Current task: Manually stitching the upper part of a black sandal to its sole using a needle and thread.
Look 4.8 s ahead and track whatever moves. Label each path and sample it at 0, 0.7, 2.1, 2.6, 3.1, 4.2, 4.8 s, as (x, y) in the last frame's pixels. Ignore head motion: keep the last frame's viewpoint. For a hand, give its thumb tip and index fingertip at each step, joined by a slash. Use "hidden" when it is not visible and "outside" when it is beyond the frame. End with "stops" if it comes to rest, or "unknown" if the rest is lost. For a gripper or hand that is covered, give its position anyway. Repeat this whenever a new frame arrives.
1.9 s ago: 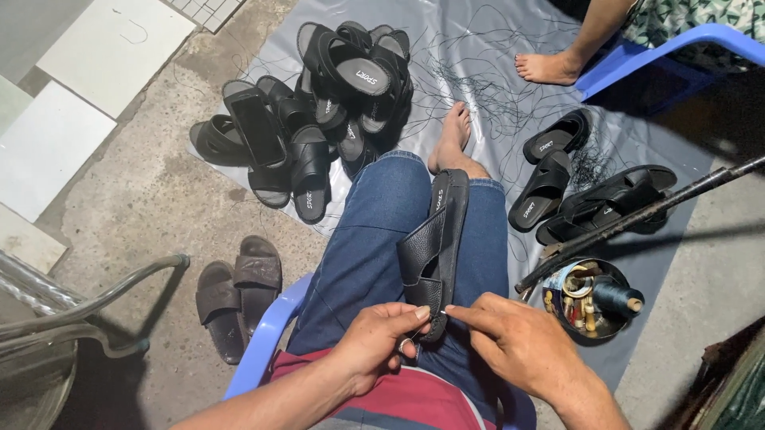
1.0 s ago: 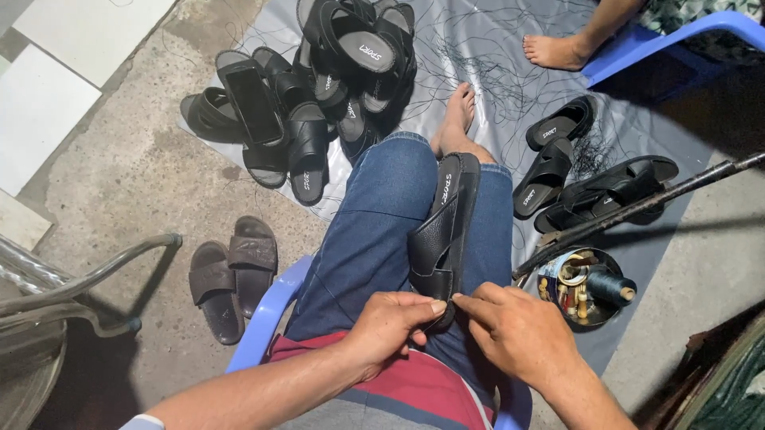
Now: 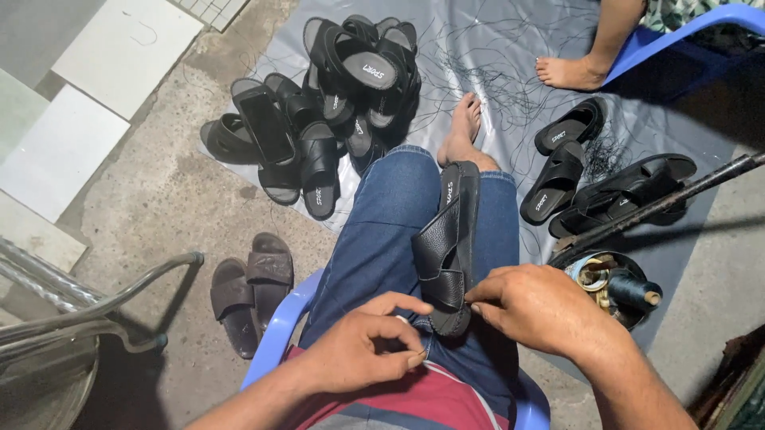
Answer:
stitching awl with wooden handle: hidden hidden (501, 322) (491, 324) hidden (496, 322) (478, 316)
left hand: (414, 358)/(419, 359) (450, 316)/(426, 302) (455, 312)/(464, 309) (435, 331)/(448, 324) (433, 331)/(441, 326) (435, 316)/(424, 336) (337, 288)/(325, 271)
right hand: (478, 310)/(468, 302) (474, 311)/(466, 305) (473, 317)/(468, 317) (468, 329)/(468, 335) outside (468, 319)/(463, 321) (515, 324)/(494, 293)

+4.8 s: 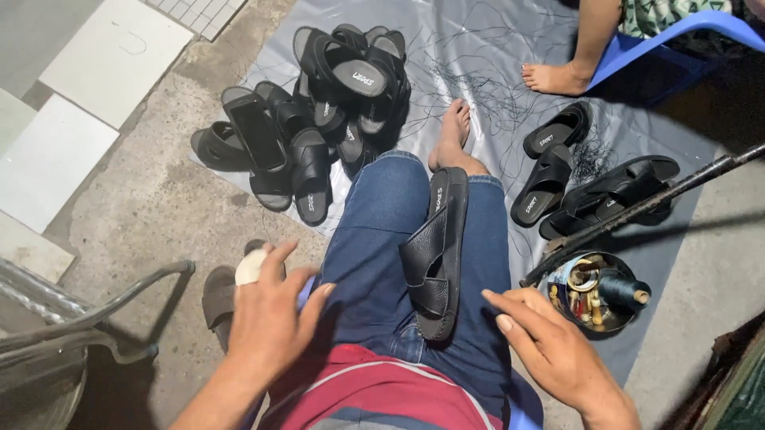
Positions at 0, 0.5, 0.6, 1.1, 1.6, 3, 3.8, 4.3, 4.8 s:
stitching awl with wooden handle: (469, 317) (453, 312) (452, 310) hidden hidden hidden hidden hidden (508, 326)
left hand: (329, 292)/(317, 276) (435, 318)/(433, 329) (435, 315)/(434, 325) (435, 312)/(437, 318) (434, 313)/(439, 317) (439, 325)/(420, 306) (436, 322)/(416, 304) (422, 327)/(444, 288) (457, 317)/(463, 309)
right hand: (505, 323)/(484, 293) (482, 326)/(450, 308) (480, 324)/(449, 307) (471, 330)/(452, 305) (452, 320)/(463, 321) (459, 319)/(456, 310) (459, 313)/(458, 312) (514, 328)/(477, 293) (477, 339)/(466, 288)

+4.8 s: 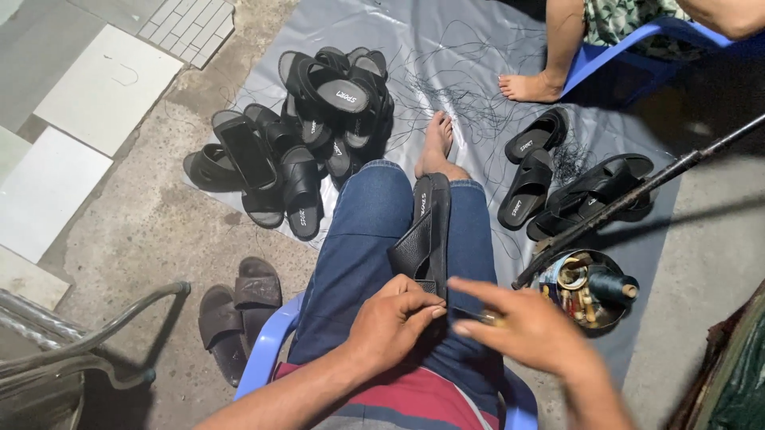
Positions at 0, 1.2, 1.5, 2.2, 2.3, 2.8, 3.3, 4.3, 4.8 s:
stitching awl with wooden handle: (488, 317) (484, 316) (473, 295) (473, 307) (478, 319) (469, 312) (446, 299) hidden hidden
left hand: (439, 310)/(445, 304) (403, 327)/(405, 312) (417, 418)/outside (410, 314)/(421, 305) (400, 323)/(411, 315) (410, 328)/(404, 303) (427, 304)/(417, 318) (422, 306)/(420, 311) (421, 305)/(419, 317)
right hand: (459, 331)/(447, 283) (466, 319)/(462, 310) (453, 294)/(449, 289) (453, 302)/(444, 294) (458, 316)/(447, 306) (474, 322)/(453, 293) (467, 307)/(441, 298) (452, 319)/(438, 299) (453, 316)/(436, 300)

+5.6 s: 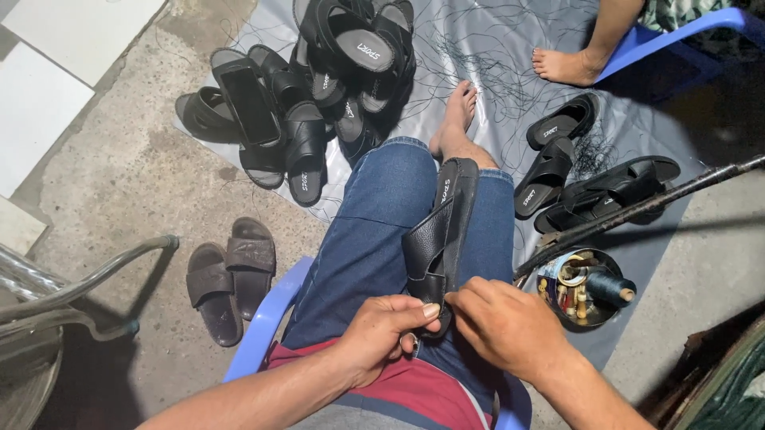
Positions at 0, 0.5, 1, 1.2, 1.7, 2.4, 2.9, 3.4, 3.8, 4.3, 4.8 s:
black sandal being stitched: (440, 244) (444, 249) (446, 252) (445, 254) (446, 254) (449, 254) (452, 255) (452, 259) (456, 253) (443, 250) (443, 254)
stitching awl with wooden handle: hidden hidden hidden hidden hidden (534, 324) (486, 330) outside (501, 311) (498, 313) (490, 335)
left hand: (436, 308)/(432, 318) (407, 343)/(406, 348) (432, 313)/(408, 301) (444, 314)/(416, 297) (414, 323)/(454, 284) (463, 315)/(468, 311) (449, 346)/(454, 340) (431, 345)/(438, 340) (422, 345)/(417, 347) (432, 327)/(430, 322) (422, 322)/(434, 322)
right hand: (455, 314)/(453, 300) (471, 306)/(465, 300) (477, 305)/(470, 304) (475, 308)/(475, 306) (484, 319)/(458, 299) (493, 344)/(480, 283) (464, 332)/(470, 334) outside (479, 313)/(476, 313) (468, 310)/(469, 317) (453, 339)/(460, 310)

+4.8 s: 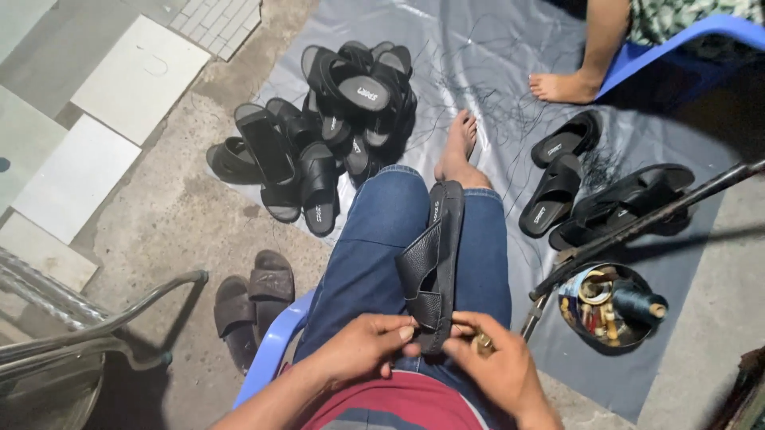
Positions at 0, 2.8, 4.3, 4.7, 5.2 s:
black sandal being stitched: (432, 266) outside (419, 257) stops
stitching awl with wooden handle: (482, 343) (755, 422) (487, 335) (483, 324) (490, 343)
left hand: (412, 330)/(426, 331) outside (438, 339)/(424, 334) (427, 312)/(419, 326) (430, 306)/(407, 325)
right hand: (445, 348)/(453, 320) outside (468, 334)/(456, 326) (467, 331)/(453, 330) (462, 343)/(449, 347)

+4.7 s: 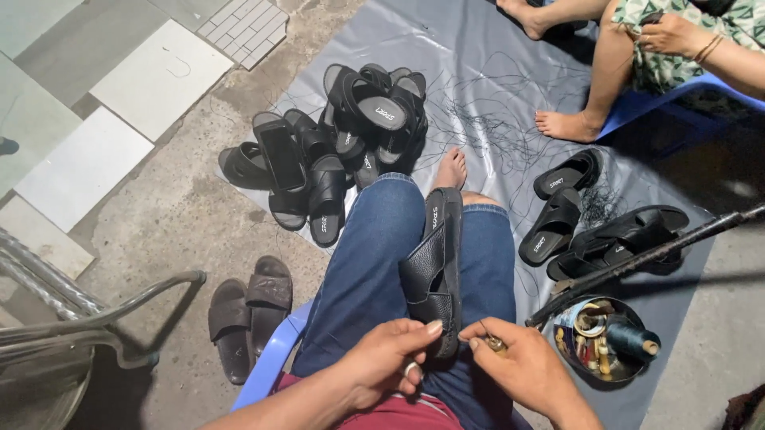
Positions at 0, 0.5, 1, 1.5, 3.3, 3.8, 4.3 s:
stitching awl with wooden handle: (493, 342) (499, 361) (499, 326) hidden hidden hidden hidden
left hand: (439, 326)/(429, 340) (441, 320)/(418, 337) (447, 343)/(435, 343) (443, 341)/(434, 343) (421, 351)/(410, 355) (448, 364)/(428, 347) (434, 357)/(430, 368)
right hand: (476, 348)/(462, 346) (472, 359)/(458, 362) (463, 326)/(475, 287) (478, 362)/(470, 336) unknown

